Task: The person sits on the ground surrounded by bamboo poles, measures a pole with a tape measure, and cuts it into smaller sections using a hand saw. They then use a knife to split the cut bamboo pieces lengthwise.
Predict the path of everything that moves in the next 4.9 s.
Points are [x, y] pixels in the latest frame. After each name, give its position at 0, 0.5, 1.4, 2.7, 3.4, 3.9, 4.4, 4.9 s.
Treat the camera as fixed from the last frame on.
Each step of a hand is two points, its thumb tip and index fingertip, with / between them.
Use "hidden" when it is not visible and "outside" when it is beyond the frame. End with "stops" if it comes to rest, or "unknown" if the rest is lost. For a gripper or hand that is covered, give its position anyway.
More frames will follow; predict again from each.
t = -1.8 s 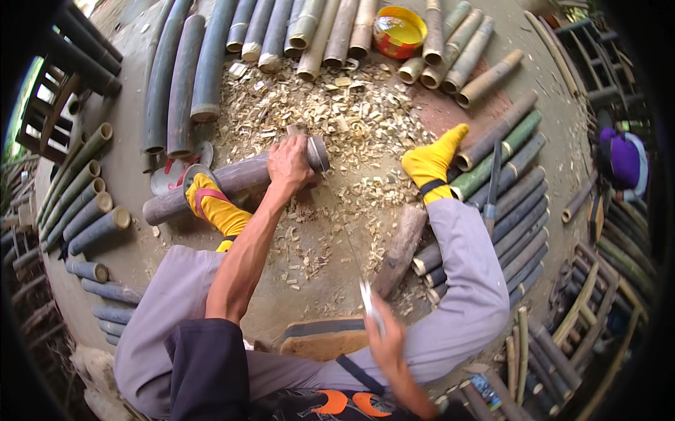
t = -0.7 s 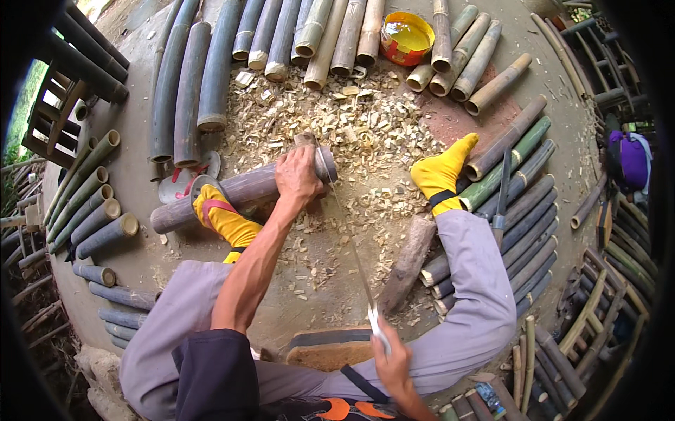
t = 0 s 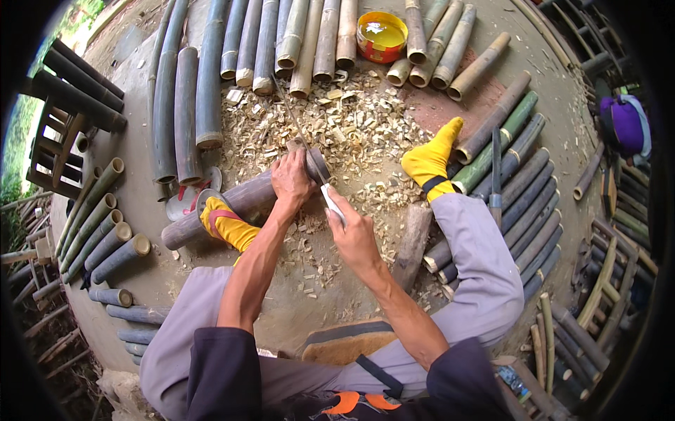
hand saw with white handle: [311, 163] [314, 168] [328, 190] [361, 263] [322, 170] [315, 168] [326, 174] [321, 167]
right hand: [334, 216]/[336, 192] [333, 213]/[334, 189] [354, 245]/[357, 224] [381, 315]/[383, 295] [345, 232]/[348, 211] [342, 228]/[345, 206] [349, 236]/[351, 216] [348, 226]/[350, 206]

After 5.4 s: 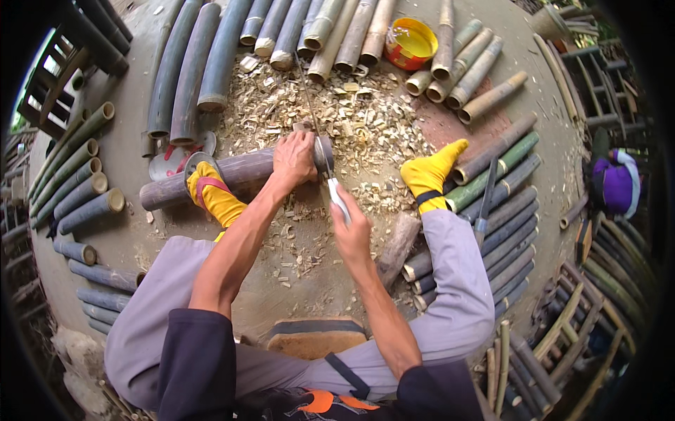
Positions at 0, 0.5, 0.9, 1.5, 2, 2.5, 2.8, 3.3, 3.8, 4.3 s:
hand saw with white handle: [322, 151] [327, 159] [338, 219] [328, 161] [322, 163] [326, 167] [347, 256] [346, 244] [345, 236] [338, 220]
right hand: [342, 218]/[347, 197] [337, 222]/[342, 205] [354, 282]/[360, 262] [345, 226]/[349, 207] [345, 231]/[349, 212] [347, 236]/[352, 217] [365, 316]/[368, 297] [364, 304]/[368, 286] [366, 293]/[368, 274] [361, 280]/[364, 262]

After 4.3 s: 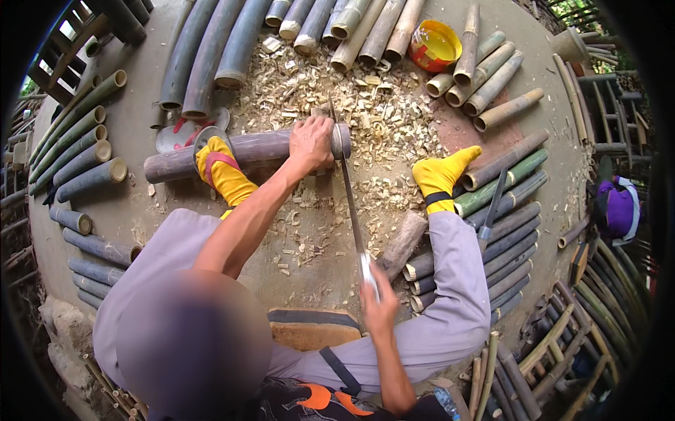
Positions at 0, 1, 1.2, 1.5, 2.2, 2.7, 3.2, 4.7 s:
thick purplish-brown bamboo pole: [246, 152] [242, 150] [242, 150] [242, 150] [242, 150] [242, 150] [242, 150] [273, 177]
hand saw with white handle: [352, 213] [548, 270] [522, 261] [504, 251] [509, 239] stops
short bamboo ring offcut: hidden [365, 153] [365, 153] [365, 153] [370, 159] [385, 211] [208, 59] hidden
small wooden block: [321, 140] [321, 140] [321, 140] [321, 140] [321, 140] [321, 140] [321, 140] [325, 188]
left hand: [325, 154]/[328, 128] [295, 135]/[314, 101] [226, 128]/[244, 96] [179, 173]/[194, 140] [266, 208]/[264, 196] [267, 207]/[268, 196] [263, 202]/[263, 194] [283, 193]/[282, 150]
right hand: [366, 277]/[371, 258] [533, 302]/[547, 293] [503, 287]/[515, 280] [480, 281]/[490, 273] [385, 180]/[379, 159] [385, 225]/[392, 218] [256, 98]/[277, 79] [323, 206]/[345, 191]

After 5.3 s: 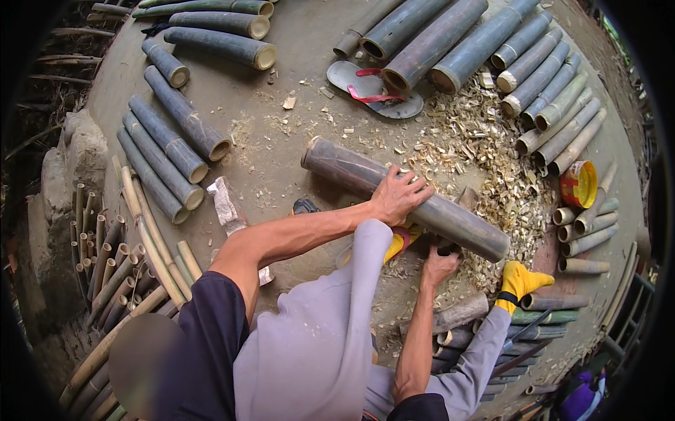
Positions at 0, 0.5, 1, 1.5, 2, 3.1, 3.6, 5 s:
thick purplish-brown bamboo pole: [406, 198] [405, 189] [403, 189] [403, 189] [403, 189] [428, 206] [437, 209] [408, 182]
orange and black tape measure: [305, 207] [305, 207] [285, 210] [426, 227] [434, 242] [510, 278] [477, 280] [477, 365]
left hand: [403, 218]/[433, 189] [391, 197]/[426, 178] [284, 217]/[294, 206] [423, 237]/[422, 209] [319, 125]/[318, 128] [480, 249]/[491, 240] [434, 247]/[436, 235] [389, 152]/[381, 161]
right hand: [434, 239]/[456, 243] [421, 236]/[449, 237] [429, 259]/[439, 256] [406, 232]/[427, 207] [427, 250]/[438, 229] [496, 275]/[510, 265] [466, 281]/[480, 270] [479, 358]/[493, 362]

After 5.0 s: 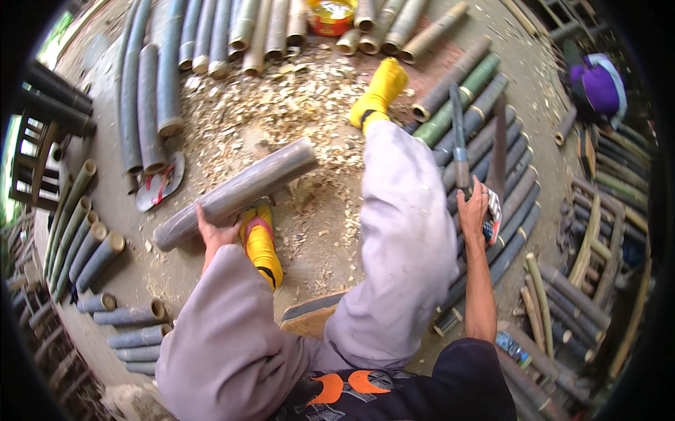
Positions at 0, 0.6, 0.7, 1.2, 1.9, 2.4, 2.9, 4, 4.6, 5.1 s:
thick purplish-brown bamboo pole: [236, 194] [228, 200] [231, 196] [229, 200] [240, 195] [240, 194] [235, 198] [197, 203] [208, 214] [208, 216]
orange and black tape measure: [467, 197] hidden hidden hidden hidden [470, 245] stops
long machete with blue-grey handle: [460, 137] [460, 137] [460, 137] [460, 137] [460, 137] [460, 137] [460, 137] [460, 137] [459, 137] [424, 129]
small dark curved knife: hidden hidden hidden [354, 109] [343, 218] [521, 201] hidden [439, 207] [443, 220] [443, 220]
left hand: [196, 203]/[215, 206] [254, 209]/[243, 199] [262, 206]/[243, 178] [257, 208]/[243, 173] [259, 204]/[249, 170] [248, 204]/[238, 170] [213, 242]/[238, 231] [202, 222]/[195, 180] [256, 212]/[246, 172] [265, 220]/[256, 181]
right hand: [460, 192]/[475, 176] [452, 192]/[462, 180] [463, 195]/[472, 184] [387, 144]/[395, 125] [350, 221]/[358, 213] [510, 198]/[528, 183] [440, 224]/[446, 207] [445, 230]/[447, 213] [458, 179]/[471, 156] [418, 174]/[430, 151]

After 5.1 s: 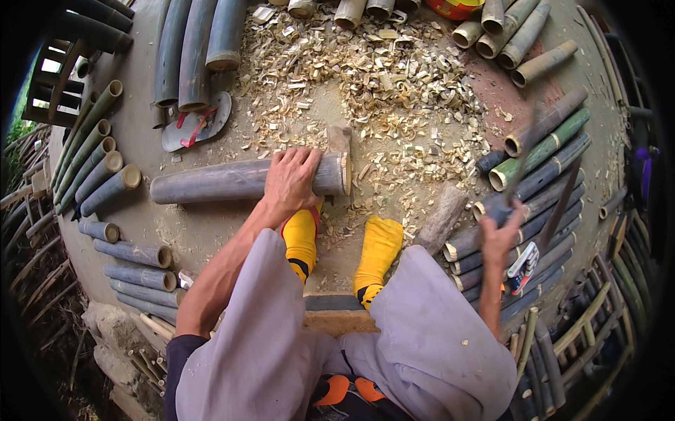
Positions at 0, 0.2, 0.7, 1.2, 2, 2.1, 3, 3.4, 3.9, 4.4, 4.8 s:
thick purplish-brown bamboo pole: [250, 180] [254, 184] [253, 186] [253, 188] [256, 187] [254, 188] [254, 187] [253, 189] stops
long machete with blue-grey handle: [517, 174] [373, 162] [347, 132] [345, 141] [339, 148] [345, 146] [350, 109] [342, 136] [362, 114] [332, 136] [333, 137]
left hand: [314, 200]/[318, 154] [317, 208]/[322, 164] [314, 210]/[320, 166] [317, 210]/[322, 165] [319, 202]/[324, 159] [316, 199]/[322, 162] [312, 186]/[317, 161] [311, 204]/[315, 157] [315, 195]/[315, 160] stops
right hand: [490, 213]/[511, 196] [393, 225]/[403, 200] [360, 202]/[376, 182] [359, 206]/[375, 187] [363, 200]/[374, 186] stops

